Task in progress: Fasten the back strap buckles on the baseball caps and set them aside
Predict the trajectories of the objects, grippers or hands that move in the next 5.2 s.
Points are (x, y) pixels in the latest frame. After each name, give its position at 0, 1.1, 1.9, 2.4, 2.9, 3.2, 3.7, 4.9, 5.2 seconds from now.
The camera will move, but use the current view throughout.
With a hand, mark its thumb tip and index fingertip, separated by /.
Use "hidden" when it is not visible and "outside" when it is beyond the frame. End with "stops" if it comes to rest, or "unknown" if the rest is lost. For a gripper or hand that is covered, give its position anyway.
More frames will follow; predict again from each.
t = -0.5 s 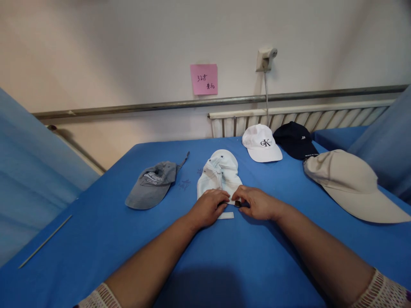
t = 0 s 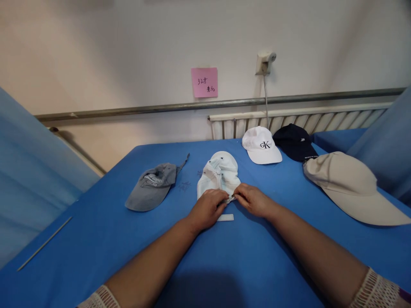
left hand: (226, 205)/(231, 202) (228, 202)/(227, 202) (224, 201)/(225, 198) (230, 228)/(231, 219) (228, 201)/(226, 198) (228, 200)/(227, 201) (228, 202)/(228, 204) (228, 201)/(231, 201) (228, 200)/(231, 199)
right hand: (237, 197)/(235, 199) (229, 206)/(227, 197) (234, 199)/(233, 197) (238, 195)/(235, 191) (236, 197)/(234, 193) (235, 198)/(234, 193) (236, 200)/(233, 195) stops

